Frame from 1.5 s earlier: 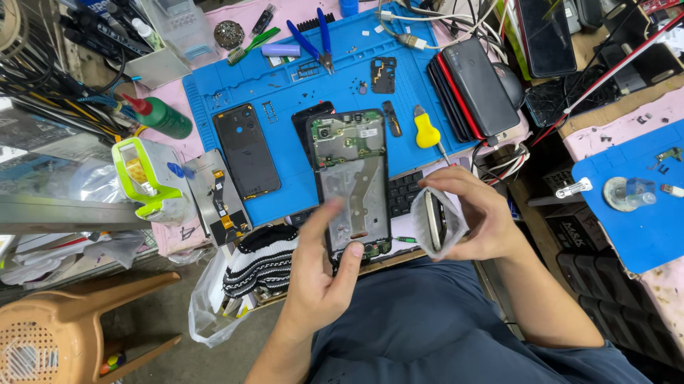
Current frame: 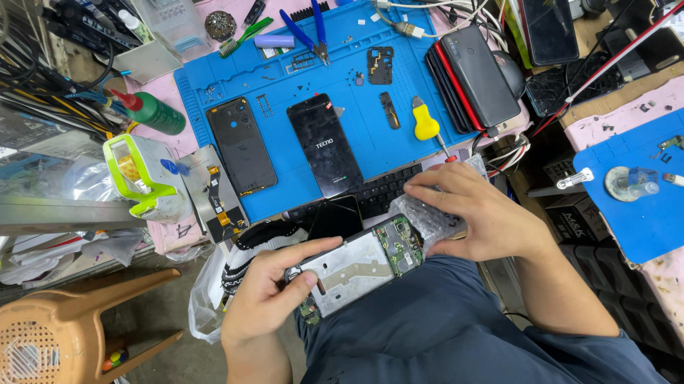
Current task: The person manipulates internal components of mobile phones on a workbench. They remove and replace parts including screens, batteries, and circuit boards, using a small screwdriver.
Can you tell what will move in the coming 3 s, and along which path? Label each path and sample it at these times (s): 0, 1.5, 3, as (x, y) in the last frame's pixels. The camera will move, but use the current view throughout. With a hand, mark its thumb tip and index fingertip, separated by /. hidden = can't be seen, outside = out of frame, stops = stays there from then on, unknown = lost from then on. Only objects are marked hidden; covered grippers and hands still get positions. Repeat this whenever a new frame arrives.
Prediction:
opened phone chassis with green circuit board: (353, 269) (380, 238) (397, 205)
clear bubble wrap pouch: (436, 211) (394, 232) (397, 213)
left hand: (312, 276)/(334, 242) (371, 239)/(368, 198) (386, 223)/(386, 204)
right hand: (431, 256)/(407, 190) (400, 262)/(376, 199) (409, 220)/(404, 198)

